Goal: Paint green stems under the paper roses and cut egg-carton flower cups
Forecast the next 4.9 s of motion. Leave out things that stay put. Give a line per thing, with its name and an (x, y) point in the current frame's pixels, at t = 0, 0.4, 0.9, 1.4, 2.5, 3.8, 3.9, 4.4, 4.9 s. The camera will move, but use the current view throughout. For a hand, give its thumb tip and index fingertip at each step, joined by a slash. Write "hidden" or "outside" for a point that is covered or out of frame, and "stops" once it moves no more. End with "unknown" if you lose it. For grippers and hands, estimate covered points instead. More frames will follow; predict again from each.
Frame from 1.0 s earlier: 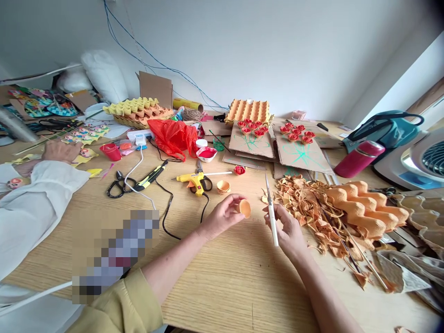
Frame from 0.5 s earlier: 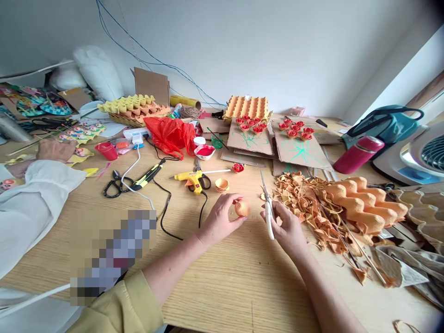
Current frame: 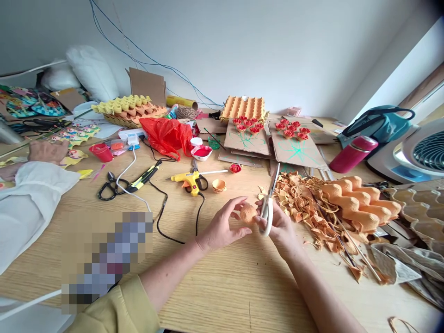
white-handled scissors: (269, 200) (269, 201) (269, 201) (257, 214) (252, 214) (256, 218) (255, 216) (255, 213) (252, 214)
orange egg-carton cup: (248, 214) (245, 212) (247, 215) (234, 200) (230, 202) (232, 205) (233, 207) (233, 201) (229, 202)
left hand: (251, 229)/(249, 203) (249, 219)/(247, 208) (248, 218)/(252, 208) (234, 202)/(234, 194) (235, 205)/(235, 196) (228, 199)/(237, 192) (232, 201)/(241, 194) (236, 202)/(233, 194) (237, 204)/(235, 195)
right hand: (254, 218)/(256, 206) (253, 218)/(256, 206) (254, 216)/(257, 207) (256, 221)/(262, 224) (255, 223)/(261, 225) (262, 217)/(252, 238) (263, 214)/(251, 234) (253, 221)/(262, 228) (254, 223)/(258, 224)

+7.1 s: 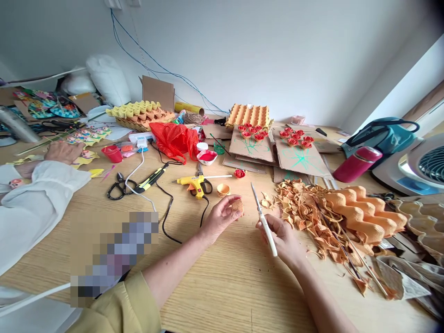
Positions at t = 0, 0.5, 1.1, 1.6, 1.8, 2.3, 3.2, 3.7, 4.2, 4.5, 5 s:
white-handled scissors: (262, 216) (253, 228) (253, 227) (255, 224) (255, 223) (259, 219) (286, 236) (258, 227) (265, 202) (272, 203) (275, 205)
orange egg-carton cup: (238, 207) (236, 205) (237, 206) (235, 201) (236, 201) (225, 194) (228, 196) (237, 203) (247, 216) stops
left hand: (243, 211)/(241, 200) (242, 212)/(236, 198) (245, 214)/(237, 201) (242, 211)/(236, 196) (242, 211)/(239, 196) (229, 198)/(225, 187) (231, 201)/(229, 189) (239, 210)/(236, 196) (246, 226)/(251, 209) (252, 221)/(248, 211) (252, 223)/(247, 212)
right hand: (255, 223)/(261, 234) (247, 234)/(252, 242) (247, 234)/(255, 243) (248, 230)/(255, 240) (248, 229)/(254, 239) (254, 225)/(263, 237) (280, 249)/(291, 260) (260, 227)/(268, 232) (254, 220)/(256, 210) (255, 222)/(261, 210) (255, 222)/(261, 214)

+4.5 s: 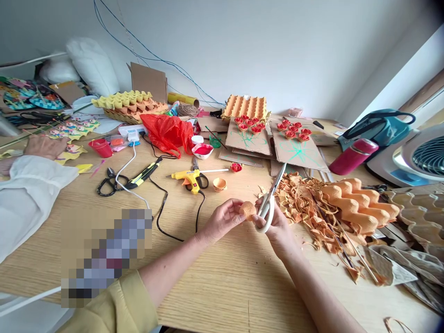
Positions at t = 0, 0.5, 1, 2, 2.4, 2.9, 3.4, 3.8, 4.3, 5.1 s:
white-handled scissors: (269, 197) (272, 199) (265, 204) (265, 201) (255, 216) (254, 215) (248, 220) (249, 221) (249, 221) (256, 215)
orange egg-carton cup: (248, 210) (247, 210) (246, 212) (239, 203) (229, 196) (233, 199) (232, 200) (233, 203) (233, 202) (234, 198)
left hand: (248, 215)/(245, 205) (248, 217)/(244, 206) (251, 219)/(248, 203) (234, 202)/(242, 195) (223, 194)/(236, 192) (239, 205)/(237, 192) (241, 209)/(233, 194) (240, 211)/(234, 198) (242, 211)/(233, 195) (230, 199)/(236, 192)
right hand: (252, 216)/(258, 204) (252, 217)/(258, 208) (247, 222)/(253, 213) (257, 214)/(255, 213) (265, 215)/(253, 235) (250, 224)/(254, 232) (248, 230)/(253, 232) (248, 230)/(255, 232) (248, 229)/(258, 237) (253, 224)/(255, 234)

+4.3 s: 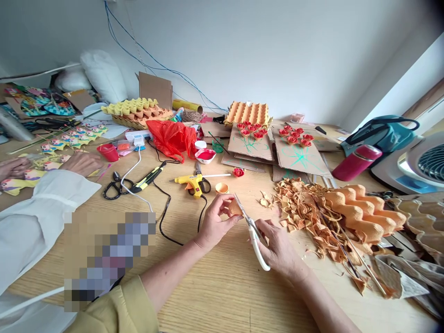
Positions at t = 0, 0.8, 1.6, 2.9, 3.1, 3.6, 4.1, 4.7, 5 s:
white-handled scissors: (251, 227) (257, 220) (269, 206) (252, 184) (257, 188) (242, 238) (270, 224) (267, 209) (270, 207)
orange egg-carton cup: (234, 207) (236, 203) (243, 210) (241, 193) stops
left hand: (244, 216)/(235, 200) (232, 204)/(238, 197) (241, 214)/(244, 202) (213, 193)/(214, 184) (214, 195)/(217, 186) (210, 192)/(213, 186) (213, 191)/(218, 186) (225, 194)/(225, 183) (225, 195)/(225, 183)
right hand: (250, 235)/(260, 243) (254, 229)/(257, 240) (265, 216)/(260, 217) (246, 199)/(252, 196) (251, 201)/(256, 198) (248, 242)/(253, 246) (271, 231)/(280, 236) (268, 220)/(273, 225) (270, 218)/(273, 221)

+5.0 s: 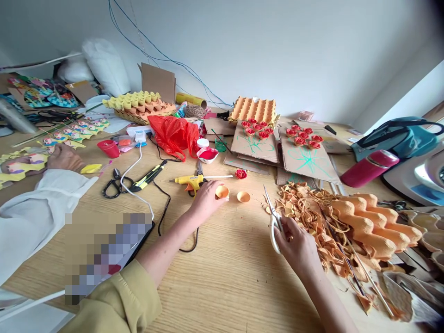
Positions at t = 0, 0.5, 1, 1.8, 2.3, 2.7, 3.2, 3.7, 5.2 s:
white-handled scissors: (273, 215) (286, 216) (281, 212) (279, 217) (270, 231) (260, 234) (258, 233) (258, 233) (259, 236)
orange egg-carton cup: (221, 191) (237, 199) (251, 221) (254, 230) (247, 221) (243, 215) stops
left hand: (226, 198)/(226, 186) (236, 197)/(236, 196) (248, 216)/(249, 219) (255, 228)/(257, 226) (244, 217)/(248, 221) (238, 212)/(242, 213) (239, 212)/(243, 214) (244, 219)/(246, 213) (248, 224)/(245, 211)
right hand: (273, 227)/(276, 229) (281, 225)/(278, 227) (265, 231)/(265, 219) (261, 235)/(266, 222) (263, 240)/(268, 241) (260, 245)/(264, 245) (260, 248)/(263, 245) (259, 248)/(262, 244) (259, 251)/(265, 251)

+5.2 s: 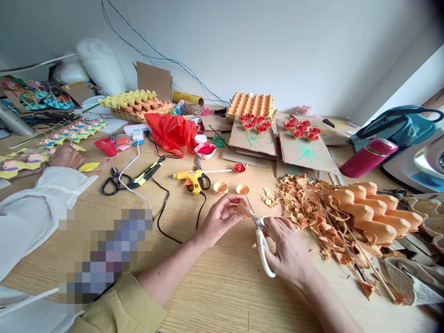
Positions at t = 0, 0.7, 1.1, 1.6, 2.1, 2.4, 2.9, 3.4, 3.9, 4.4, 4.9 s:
right hand: (259, 241)/(265, 240) (256, 239)/(270, 249) (257, 239)/(266, 242) (257, 240)/(270, 249) (258, 241)/(265, 241) (256, 241)/(268, 246) (256, 240)/(270, 248) (258, 239)/(268, 244) (257, 242)/(269, 251) (257, 241)/(266, 244) (262, 231)/(267, 240)

